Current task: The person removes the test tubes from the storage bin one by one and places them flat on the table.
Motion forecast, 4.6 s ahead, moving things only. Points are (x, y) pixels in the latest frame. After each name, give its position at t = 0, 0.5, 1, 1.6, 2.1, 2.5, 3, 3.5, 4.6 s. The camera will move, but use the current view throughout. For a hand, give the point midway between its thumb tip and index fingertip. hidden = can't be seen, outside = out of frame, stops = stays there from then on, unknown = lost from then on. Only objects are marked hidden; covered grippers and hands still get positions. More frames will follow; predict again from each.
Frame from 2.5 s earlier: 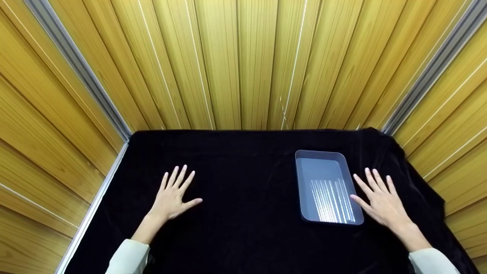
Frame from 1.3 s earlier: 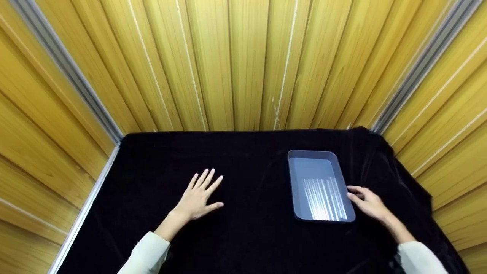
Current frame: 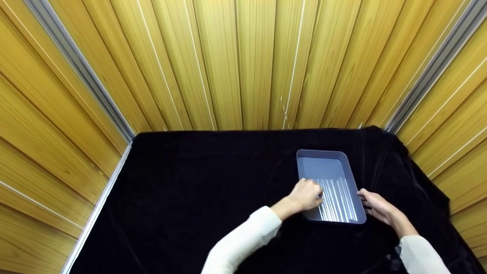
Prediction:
clear glass test tube: (320, 200) (318, 198) (317, 194) (324, 190) (319, 180) (304, 169) (289, 162) (276, 160) (265, 173)
left hand: (323, 200) (324, 196) (321, 194) (330, 192) (324, 182) (309, 171) (293, 165) (280, 162) (268, 175)

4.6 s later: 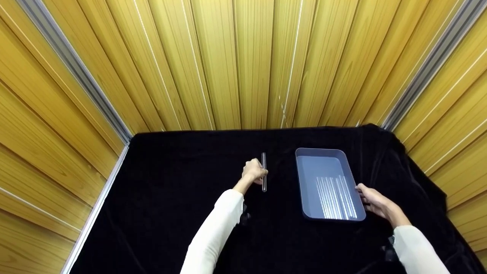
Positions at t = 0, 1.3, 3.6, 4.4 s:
left hand: (268, 174) (269, 179) (325, 192) unknown

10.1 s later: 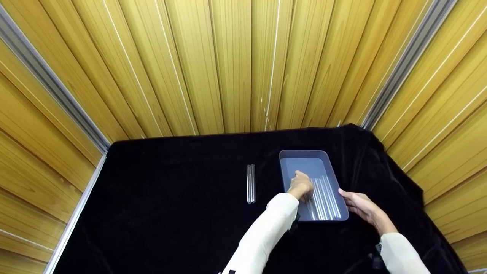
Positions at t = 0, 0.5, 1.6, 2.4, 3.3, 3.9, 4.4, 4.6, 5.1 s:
clear glass test tube: hidden (307, 199) (302, 186) (261, 175) (242, 183) stops

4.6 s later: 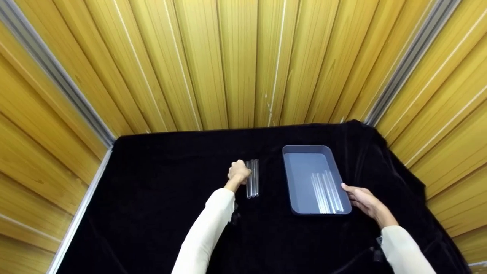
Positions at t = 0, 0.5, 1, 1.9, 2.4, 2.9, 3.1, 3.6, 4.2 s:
clear glass test tube: (317, 193) (317, 193) (317, 193) (320, 194) (315, 193) (310, 192) (311, 189) (303, 178) hidden
left hand: (251, 174) (256, 167) (282, 168) (321, 185) unknown

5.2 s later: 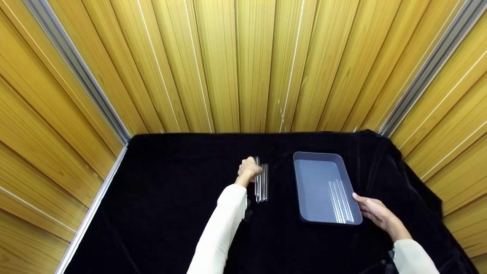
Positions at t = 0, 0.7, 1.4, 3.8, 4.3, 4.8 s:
clear glass test tube: (336, 201) (336, 201) (336, 201) (335, 203) (328, 198) (322, 192)
left hand: (261, 172) (260, 178) (261, 171) (336, 197) unknown

